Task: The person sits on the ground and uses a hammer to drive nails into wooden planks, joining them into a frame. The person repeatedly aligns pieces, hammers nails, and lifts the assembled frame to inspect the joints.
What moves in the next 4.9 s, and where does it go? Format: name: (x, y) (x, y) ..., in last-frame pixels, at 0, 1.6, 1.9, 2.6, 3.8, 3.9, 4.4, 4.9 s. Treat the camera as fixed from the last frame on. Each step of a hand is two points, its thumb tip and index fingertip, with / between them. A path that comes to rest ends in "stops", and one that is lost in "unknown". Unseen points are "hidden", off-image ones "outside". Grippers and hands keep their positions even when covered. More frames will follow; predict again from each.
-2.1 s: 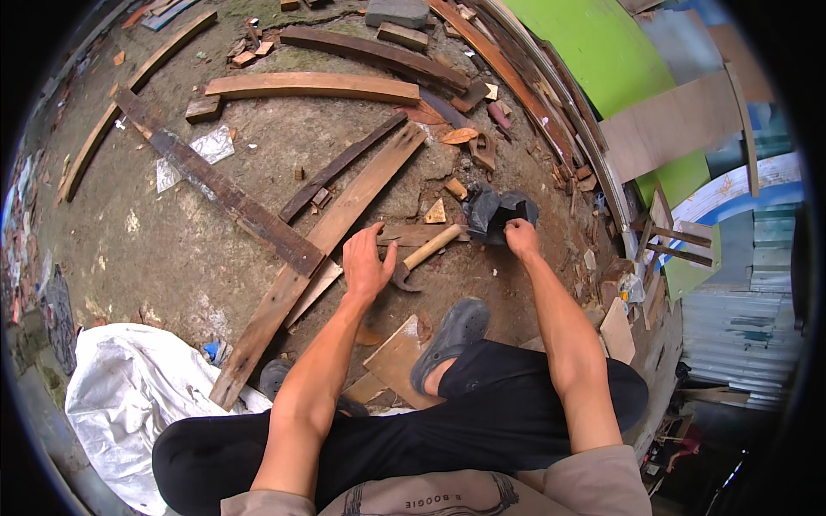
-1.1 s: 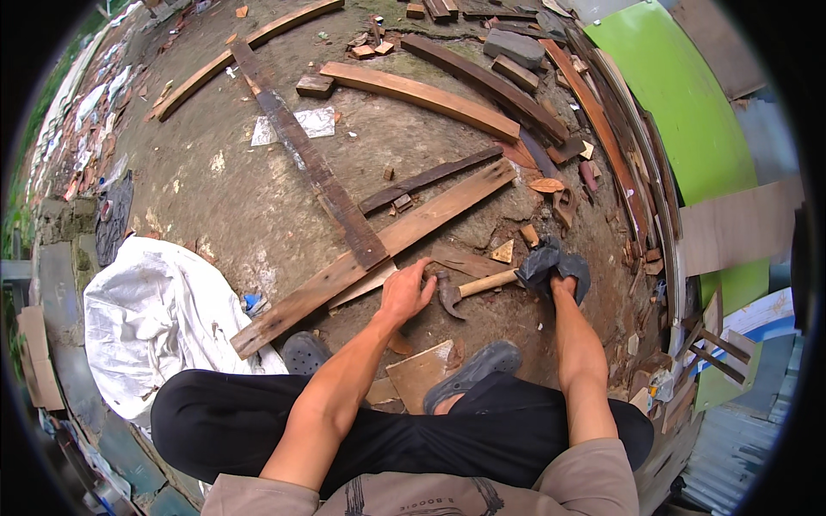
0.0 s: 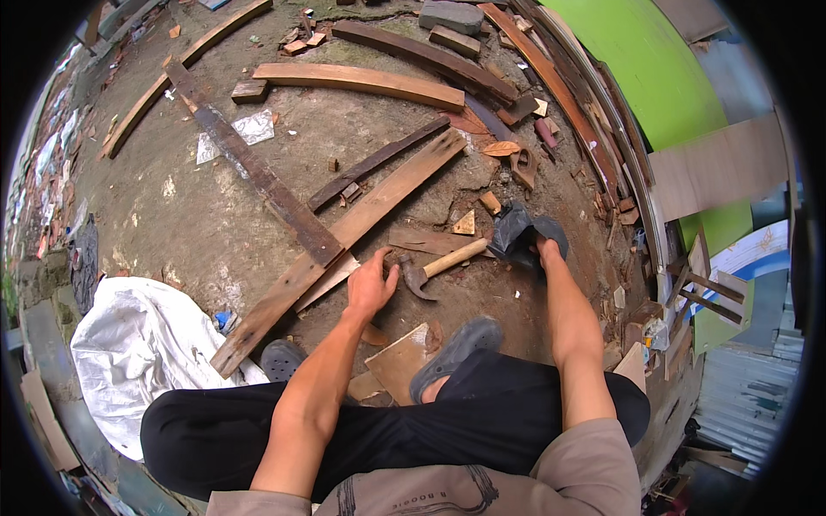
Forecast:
left hand: (395, 268)/(388, 250) (407, 266)/(399, 249) (408, 267)/(401, 250) (464, 235)/(455, 219) (325, 241)/(322, 237) stops
right hand: (537, 227)/(534, 225) (517, 218)/(519, 218) (529, 230)/(528, 232) (516, 185)/(519, 193) (413, 237)/(418, 232) (430, 246)/(436, 239) (437, 259)/(442, 249) (442, 276)/(438, 256)

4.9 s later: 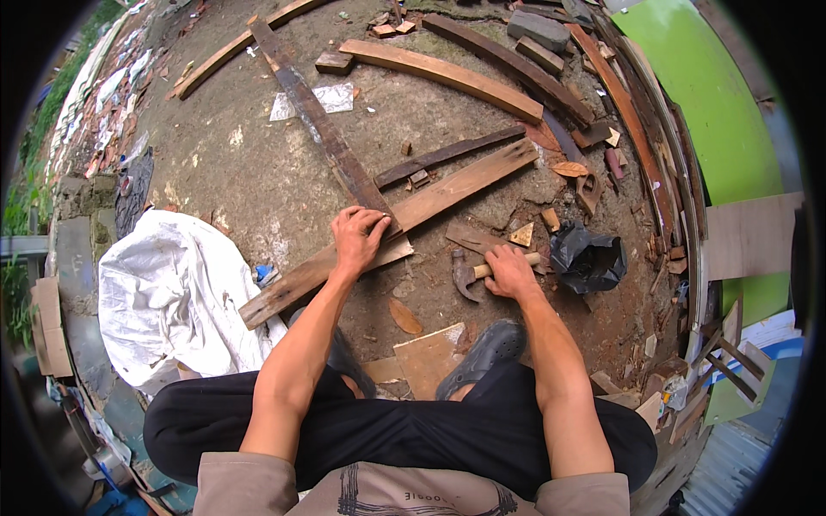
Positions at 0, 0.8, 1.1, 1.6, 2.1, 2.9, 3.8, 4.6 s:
claw hammer with wooden handle: (483, 271) (458, 229) (413, 210) (405, 226) (408, 229) (405, 236) (410, 237) (401, 247)
left hand: (388, 221)/(382, 217) (391, 225)/(388, 220) (392, 227)/(389, 221) (396, 231)/(393, 222) (395, 231)/(393, 222) (394, 232)/(392, 223) (398, 231)/(396, 223) (371, 180)/(332, 183)
right hand: (489, 281)/(491, 261) (453, 234)/(463, 231) (410, 220)/(424, 220) (407, 238)/(420, 225) (410, 240)/(420, 235) (407, 251)/(420, 239) (412, 246)/(422, 237) (407, 261)/(423, 252)

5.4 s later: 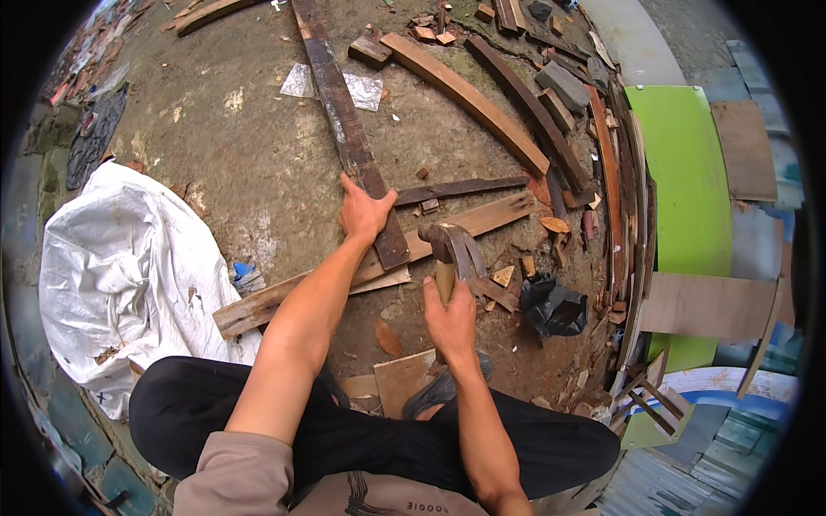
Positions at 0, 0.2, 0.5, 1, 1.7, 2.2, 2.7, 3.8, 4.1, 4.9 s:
claw hammer with wooden handle: (447, 270) (438, 246) (434, 242) (433, 291) (426, 289) (426, 285) (426, 277) (453, 279) (425, 286) (433, 285)
right hand: (430, 280)/(438, 272) (425, 266)/(438, 259) (428, 263)/(440, 262) (418, 295)/(419, 303) (409, 292)/(415, 287) (415, 293)/(423, 286) (419, 288)/(428, 283) (434, 285)/(442, 278) (421, 286)/(428, 281) (422, 285)/(425, 296)

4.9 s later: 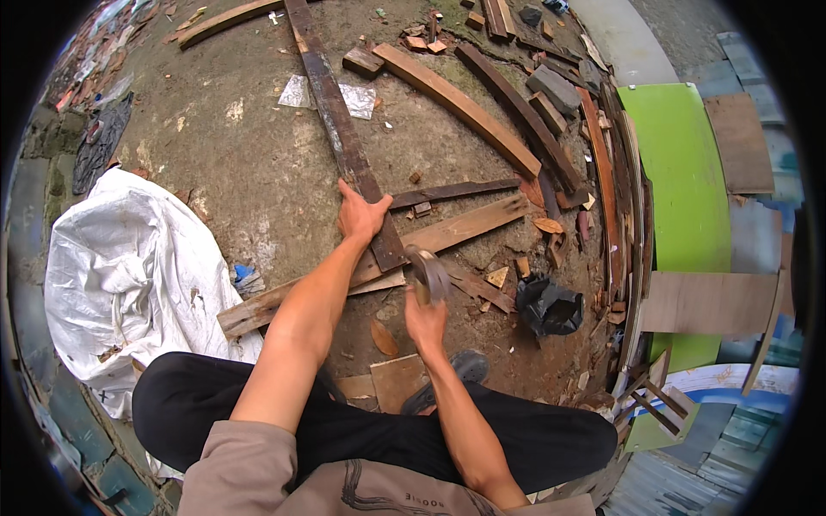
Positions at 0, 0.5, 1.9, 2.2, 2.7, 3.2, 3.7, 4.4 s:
claw hammer with wooden handle: (425, 285) (420, 279) (446, 213) (446, 214) (437, 230) (429, 238) (439, 223) (447, 273)
right hand: (414, 284)/(417, 295) (412, 284)/(414, 295) (432, 232)/(445, 233) (443, 240)/(446, 236) (442, 246)/(445, 240) (440, 248)/(438, 241) (440, 242)/(442, 236) (432, 277)/(441, 272)

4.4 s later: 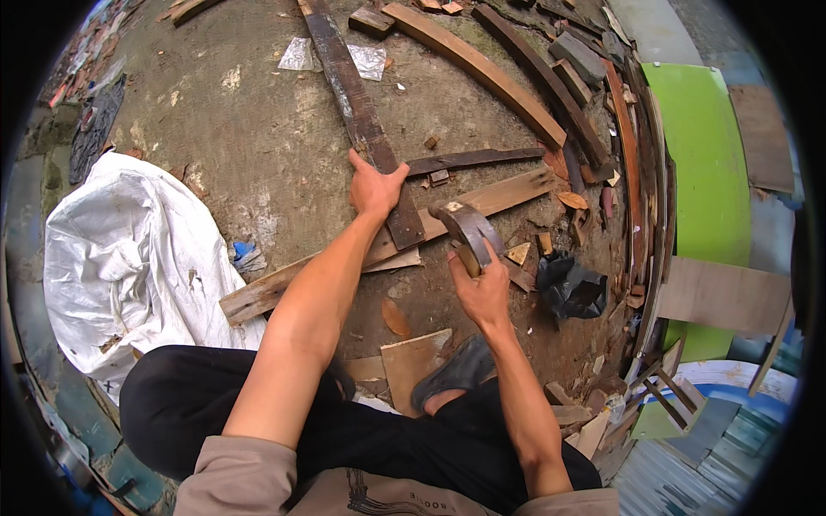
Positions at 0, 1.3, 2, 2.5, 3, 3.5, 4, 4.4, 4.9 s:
claw hammer with wooden handle: (471, 252) (451, 258) (442, 252) (489, 247) (450, 256) (441, 254) (470, 251) (461, 252) (453, 261)
right hand: (454, 256)/(463, 249) (437, 261)/(445, 256) (436, 254)/(443, 255) (471, 247)/(466, 247) (439, 257)/(445, 261) (431, 257)/(445, 263) (450, 251)/(453, 251) (446, 247)/(450, 253) (435, 245)/(439, 251)

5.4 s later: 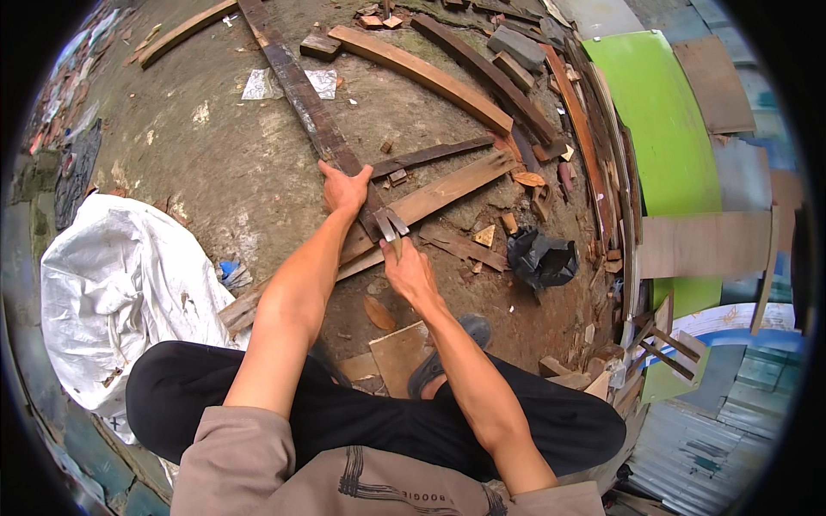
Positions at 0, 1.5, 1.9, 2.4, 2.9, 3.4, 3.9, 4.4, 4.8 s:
claw hammer with wooden handle: (394, 239) (449, 270) (439, 278) stops
left hand: (370, 169)/(316, 163) (370, 188)/(341, 154) (365, 228)/(359, 187) (343, 217)/(305, 189) (358, 258)/(334, 226) (360, 257)/(336, 225) (363, 256)/(336, 222) (363, 258)/(338, 222) (353, 261)/(325, 226)
right hand: (387, 237)/(401, 249) (453, 284)/(464, 269) (427, 236)/(425, 234) (387, 224)/(389, 193) (392, 235)/(396, 193) (394, 234)/(398, 190) (396, 232)/(399, 188) (395, 233)/(397, 188) (379, 250)/(379, 189)

